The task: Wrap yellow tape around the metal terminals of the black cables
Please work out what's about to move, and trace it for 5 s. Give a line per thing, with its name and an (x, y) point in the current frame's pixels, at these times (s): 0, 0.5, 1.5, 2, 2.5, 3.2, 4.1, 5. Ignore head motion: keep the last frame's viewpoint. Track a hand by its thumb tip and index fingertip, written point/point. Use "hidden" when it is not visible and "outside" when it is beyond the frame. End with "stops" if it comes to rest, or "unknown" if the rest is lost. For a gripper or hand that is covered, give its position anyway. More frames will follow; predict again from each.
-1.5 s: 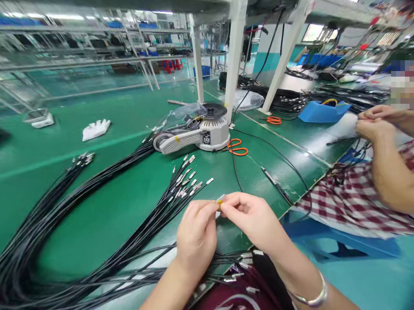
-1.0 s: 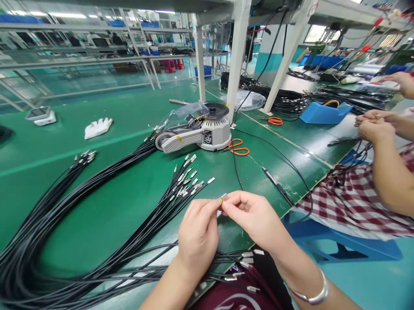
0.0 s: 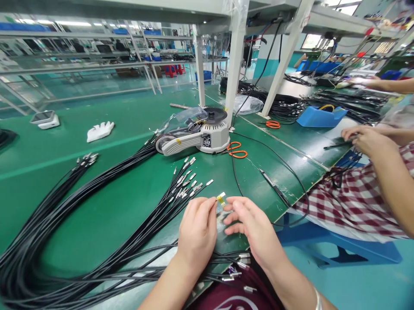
black cable with metal terminal: (221, 196) (221, 199) (220, 201) (221, 221) (230, 215) (225, 218) (240, 220) hidden
piece of yellow tape: (221, 201) (219, 202) (218, 203) (222, 220) (232, 214) (236, 212) (242, 218) hidden
left hand: (214, 206)/(218, 201) (215, 207)/(218, 208) (218, 207)/(216, 217) (224, 224)/(223, 235) (228, 216)/(229, 226) (220, 227)/(219, 233) (242, 222)/(241, 233) (205, 189)/(205, 191)
right hand: (232, 200)/(227, 201) (222, 205)/(222, 209) (221, 204)/(220, 209) (222, 221)/(222, 220) (237, 210)/(238, 215) (241, 210)/(243, 215) (246, 218)/(247, 224) (255, 217)/(252, 225)

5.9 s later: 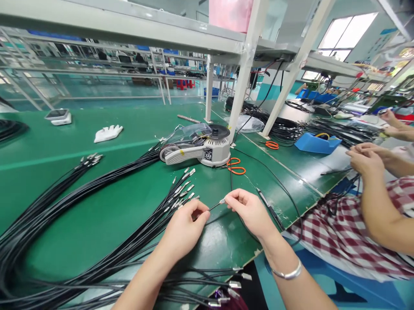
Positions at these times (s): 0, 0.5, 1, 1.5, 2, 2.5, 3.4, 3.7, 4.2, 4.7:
black cable with metal terminal: (217, 204) (217, 202) (206, 200) (213, 206) (215, 212) (215, 217) (218, 219) stops
slim black utility knife: (270, 209) (270, 209) (270, 209) (270, 209) (248, 218) (233, 227) (228, 230) (228, 230) (229, 232) (230, 232)
left hand: (211, 211)/(211, 215) (215, 207)/(220, 206) (204, 206)/(205, 200) (208, 210)/(211, 212) (209, 216)/(212, 220) (210, 221)/(213, 223) (211, 224)/(213, 230) stops
right hand: (226, 197)/(225, 201) (232, 166)/(230, 170) (232, 120)/(232, 121) (260, 194)/(265, 192) (252, 214)/(246, 210) (232, 226)/(226, 217) (227, 230)/(221, 223) stops

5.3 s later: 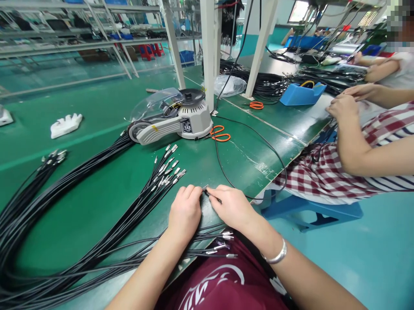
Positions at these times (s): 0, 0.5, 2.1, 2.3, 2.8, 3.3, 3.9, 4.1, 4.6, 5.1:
black cable with metal terminal: (204, 189) (203, 189) (180, 174) (183, 173) (186, 178) (185, 177) (184, 177) (184, 175) (187, 177) (189, 176)
piece of yellow tape: hidden hidden hidden (209, 130) (190, 183) (187, 182) (187, 182) (187, 182) (186, 180) (190, 180)
slim black utility knife: (214, 196) (220, 180) (252, 162) stops
left hand: (197, 193)/(201, 198) (198, 193)/(201, 199) (183, 180)/(185, 174) (182, 179)/(182, 173) (184, 188)/(185, 188) (182, 189)/(186, 189) (182, 188)/(186, 182) (182, 187)/(185, 180) (186, 188)/(186, 184) (187, 187)/(189, 186)
right hand: (211, 196)/(204, 189) (210, 187)/(210, 181) (203, 78)/(203, 82) (211, 128)/(207, 130) (196, 197)/(191, 186) (196, 196)/(189, 185) (195, 195)/(188, 184) (196, 194)/(188, 184) (192, 184)/(194, 184) (193, 182)/(194, 186)

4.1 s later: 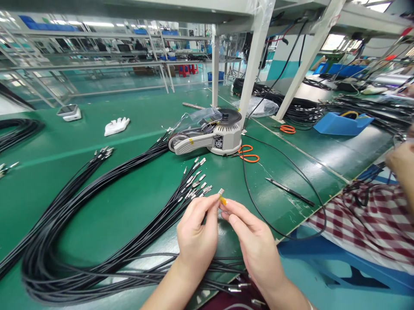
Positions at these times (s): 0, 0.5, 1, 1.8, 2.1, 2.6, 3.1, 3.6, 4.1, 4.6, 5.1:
black cable with metal terminal: (221, 193) (222, 195) (225, 195) (229, 198) (230, 199) (231, 202) (234, 219) (234, 231) (243, 219) (250, 215) (243, 219)
piece of yellow tape: (223, 201) (222, 198) (225, 199) (227, 201) (229, 202) (230, 205) (235, 218) (236, 226) (248, 216) stops
left hand: (217, 206)/(222, 199) (220, 207)/(221, 203) (221, 206)/(222, 205) (230, 205)/(230, 212) (229, 206)/(229, 212) (231, 208)/(231, 221) (236, 223)/(232, 241) (235, 228)/(235, 242) (245, 227)/(240, 224) (250, 222)/(251, 224) (244, 227)/(243, 223)
right hand: (231, 216)/(223, 203) (229, 205)/(227, 203) (229, 202)/(229, 207) (232, 202)/(230, 207) (233, 203)/(231, 210) (234, 205)/(232, 211) (244, 206)/(235, 204) (238, 224)/(235, 225) (251, 213)/(251, 217) (252, 212)/(256, 220) (253, 213)/(257, 220)

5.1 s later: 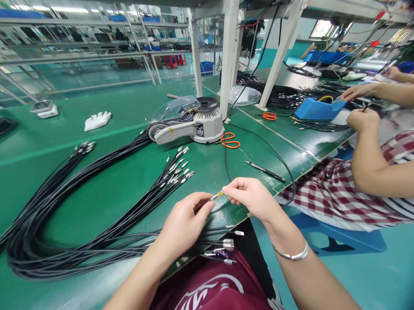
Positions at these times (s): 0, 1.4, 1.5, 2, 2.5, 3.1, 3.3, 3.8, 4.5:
black cable with metal terminal: (215, 196) (220, 199) (220, 201) (222, 200) (223, 203) hidden hidden hidden hidden
black cable with metal terminal: (190, 174) (190, 174) (190, 174) (190, 174) (190, 174) (188, 177) (191, 182) (197, 180) (189, 184)
left hand: (215, 203)/(216, 200) (222, 201)/(217, 215) (221, 203)/(215, 217) (224, 202)/(219, 215) (223, 204)/(221, 217) (179, 186)/(181, 188) (184, 186)/(187, 190) (195, 185)/(199, 182) (189, 187)/(192, 186)
right hand: (223, 190)/(228, 197) (226, 193)/(229, 200) (226, 195)/(230, 201) (227, 195)/(230, 201) (226, 200)/(230, 206) (246, 225)/(255, 241) (231, 194)/(229, 199) (196, 178)/(200, 184) (191, 179)/(194, 183)

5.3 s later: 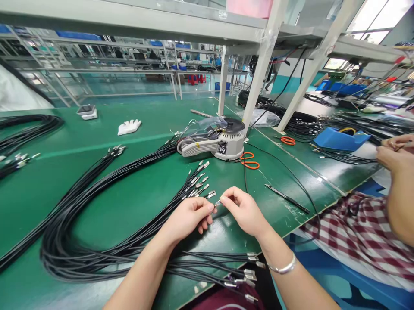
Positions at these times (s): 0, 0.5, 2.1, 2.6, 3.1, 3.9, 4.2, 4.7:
black cable with metal terminal: (217, 204) (218, 206) (210, 189) (216, 195) stops
piece of yellow tape: hidden hidden (252, 122) (220, 202) (216, 201) (216, 202) (215, 201) (215, 198)
left hand: (217, 207)/(216, 215) (219, 209)/(217, 214) (212, 200)/(211, 201) (212, 205)/(213, 204) (206, 209)/(218, 204) (207, 207)/(215, 201) (208, 206)/(215, 199) (212, 206)/(216, 198)
right hand: (222, 199)/(223, 203) (222, 201)/(222, 206) (250, 124)/(247, 128) (227, 219)/(222, 204) (219, 221)/(217, 204) (219, 222)/(216, 204) (218, 220)/(215, 203) (227, 201)/(222, 202)

